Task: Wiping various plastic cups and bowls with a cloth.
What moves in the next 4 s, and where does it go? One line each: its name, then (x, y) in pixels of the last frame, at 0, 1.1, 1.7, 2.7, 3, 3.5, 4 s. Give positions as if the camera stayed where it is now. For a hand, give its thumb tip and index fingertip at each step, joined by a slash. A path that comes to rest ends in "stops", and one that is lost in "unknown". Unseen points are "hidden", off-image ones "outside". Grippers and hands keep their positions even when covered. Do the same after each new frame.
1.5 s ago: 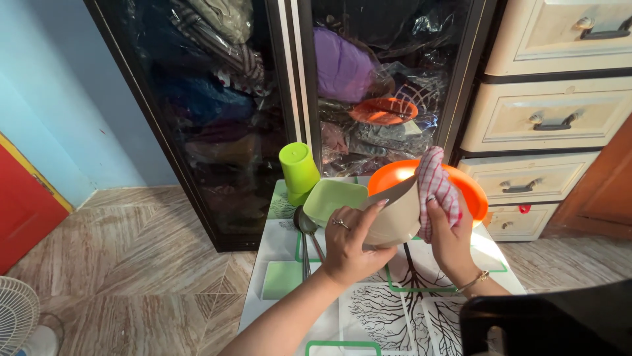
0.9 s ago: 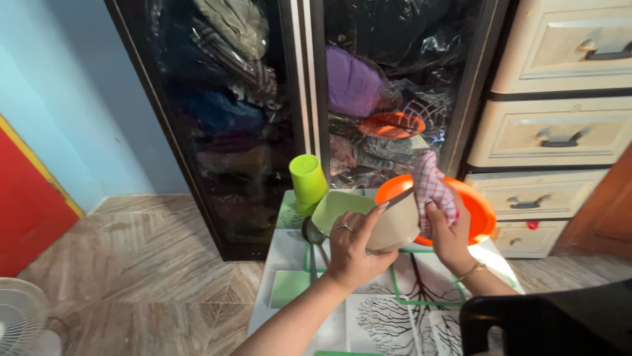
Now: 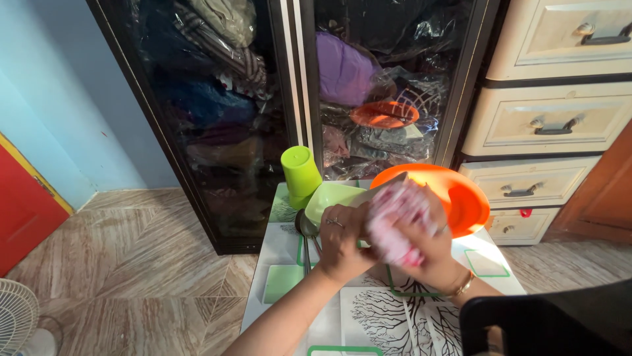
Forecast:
beige square plastic bowl: (380, 193) (377, 217) (366, 196) (394, 239) (372, 212) (372, 226) (358, 207)
red and white checked cloth: (398, 220) (416, 201) (422, 196) (424, 194) (422, 190) (408, 203) (393, 225)
left hand: (384, 235)/(374, 202) (385, 234)/(366, 197) (375, 225)/(330, 185) (395, 240)/(384, 224) (363, 207)/(357, 208) (362, 214)/(349, 232) (334, 196)/(343, 213)
right hand: (391, 246)/(395, 215) (403, 230)/(415, 192) (407, 227)/(426, 185) (424, 208)/(415, 197) (414, 205)/(415, 179) (403, 234)/(406, 195) (381, 252)/(379, 223)

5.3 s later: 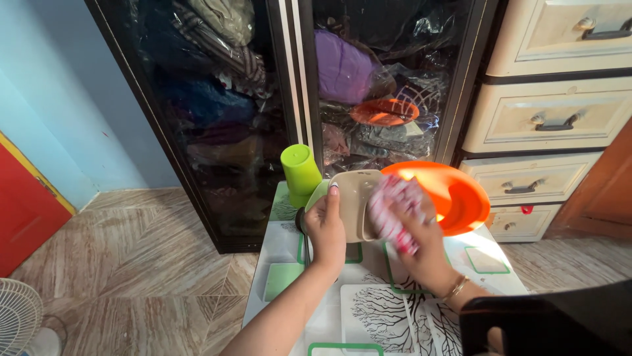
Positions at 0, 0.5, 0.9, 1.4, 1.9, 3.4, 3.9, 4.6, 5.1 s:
beige square plastic bowl: (355, 204) (360, 205) (354, 200) (370, 210) (369, 212) (393, 183) (388, 185) (341, 178) (355, 202)
light green square plastic bowl: (317, 197) (317, 197) (317, 197) (317, 197) (317, 197) (347, 211) (395, 265) stops
red and white checked cloth: (397, 211) (408, 198) (396, 226) (419, 196) (421, 195) (442, 189) (438, 190) (444, 183) (437, 186)
left hand: (333, 189)/(343, 213) (329, 190)/(341, 206) (318, 188)/(335, 189) (327, 192)/(343, 201) (326, 192)/(344, 194) (353, 221)/(323, 179) (354, 228)/(350, 207) (347, 197)/(320, 164) (356, 220)/(347, 201)
right hand: (394, 241)/(387, 207) (399, 220)/(407, 188) (399, 248)/(395, 215) (409, 219)/(417, 187) (412, 212)/(418, 184) (428, 192)/(424, 175) (421, 201)/(435, 170) (428, 189)/(452, 166) (421, 192)/(444, 168)

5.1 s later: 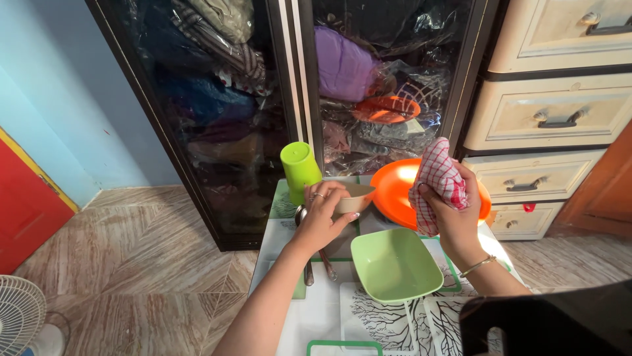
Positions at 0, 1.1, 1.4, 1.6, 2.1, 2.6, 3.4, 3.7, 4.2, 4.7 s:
beige square plastic bowl: (354, 199) (328, 196) stops
light green square plastic bowl: (396, 264) (396, 263) (382, 221) (371, 208) (394, 197) (366, 214) (370, 216) (372, 217) stops
red and white checked cloth: (438, 183) (408, 193) (421, 176) (381, 212) (425, 199) (387, 224) (388, 220) (404, 195) (387, 217) (388, 212)
left hand: (356, 217)/(347, 198) (373, 235)/(378, 230) (351, 201)/(352, 192) (342, 195)/(344, 184) (381, 231)/(356, 173) (356, 217)/(350, 181) (355, 208)/(361, 183) (362, 209)/(366, 187) (354, 205)/(369, 191) (354, 204)/(370, 194)
right hand: (422, 189)/(446, 164) (401, 217)/(410, 180) (413, 211)/(426, 170) (383, 244)/(375, 204) (389, 233)/(390, 203) (384, 248)/(369, 230) (379, 247)/(370, 217) (404, 215)/(405, 187) (378, 248)/(372, 226) (387, 240)/(381, 223)

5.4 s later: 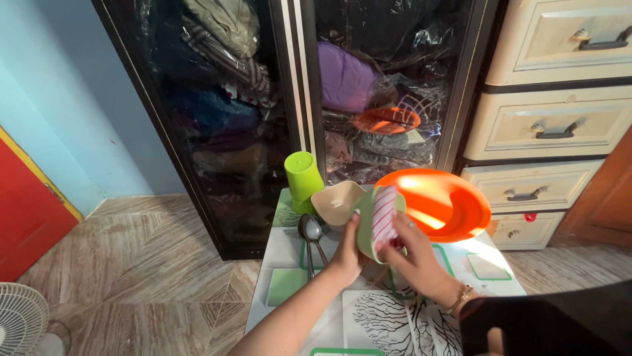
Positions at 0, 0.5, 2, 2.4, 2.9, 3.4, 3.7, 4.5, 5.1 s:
light green square plastic bowl: (377, 224) (387, 231) (385, 226) (388, 229) (386, 230) (386, 234) stops
red and white checked cloth: (385, 217) (401, 209) (396, 223) (409, 214) (395, 225) (390, 239) (400, 228) (401, 220) (402, 217)
left hand: (355, 213)/(377, 208) (365, 216)/(387, 210) (362, 215)/(378, 205) (371, 217)/(380, 205) (363, 216)/(384, 207) (364, 217)/(391, 211) (367, 223)/(389, 216) (367, 218)/(396, 211) (365, 218)/(391, 215)
right hand: (385, 244)/(381, 218) (392, 235)/(400, 206) (393, 245)/(397, 209) (396, 235)/(407, 203) (383, 254)/(383, 222) (384, 268)/(376, 235) (386, 250)/(390, 218) (397, 242)/(402, 209) (396, 238)/(402, 211)

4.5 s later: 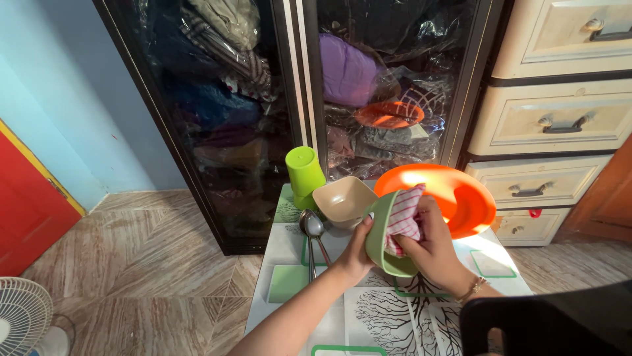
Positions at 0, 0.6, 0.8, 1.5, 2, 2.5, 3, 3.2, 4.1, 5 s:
light green square plastic bowl: (389, 233) (389, 232) (389, 230) (392, 230) (387, 231) (404, 229) (396, 215) (397, 218) (381, 211) (371, 204)
red and white checked cloth: (404, 217) (405, 213) (397, 226) (396, 236) (409, 226) (375, 195) (430, 192) (423, 186) (432, 191) (412, 206)
left hand: (370, 214)/(399, 207) (367, 215)/(394, 211) (365, 213)/(392, 211) (364, 212)/(394, 206) (369, 222)/(381, 203) (404, 263)/(365, 192) (381, 240)/(357, 184) (370, 230)/(368, 192) (382, 234)/(355, 206) (380, 236)/(362, 210)
right hand: (400, 238)/(406, 205) (399, 234)/(406, 207) (393, 245)/(396, 206) (394, 258)/(392, 222) (406, 236)/(416, 197) (411, 230)/(402, 208) (432, 221)/(409, 197) (438, 219)/(418, 202) (413, 224)/(433, 188) (401, 244)/(411, 215)

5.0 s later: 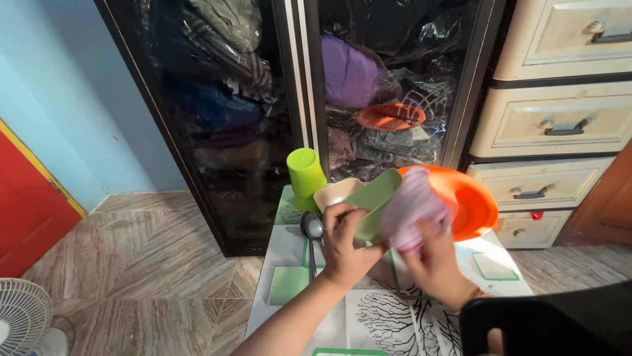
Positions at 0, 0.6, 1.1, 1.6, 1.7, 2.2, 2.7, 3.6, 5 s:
light green square plastic bowl: (373, 206) (384, 213) (379, 215) (373, 218) (367, 224) (368, 202) (374, 209) (361, 205) (367, 204)
red and white checked cloth: (415, 208) (434, 194) (430, 201) (417, 215) (404, 225) (432, 196) (432, 197) (410, 208) (398, 217)
left hand: (382, 238)/(364, 212) (386, 241)/(362, 215) (388, 243)/(357, 211) (390, 243)/(357, 212) (393, 247)/(359, 213) (376, 232)/(342, 197) (369, 229)/(350, 203) (379, 232)/(341, 185) (392, 245)/(373, 205)
right hand: (403, 247)/(413, 217) (419, 226)/(435, 192) (413, 239)/(429, 197) (402, 250)/(408, 223) (394, 256)/(397, 238) (415, 232)/(432, 192) (415, 227)/(432, 186) (404, 233)/(412, 193) (394, 249)/(386, 214)

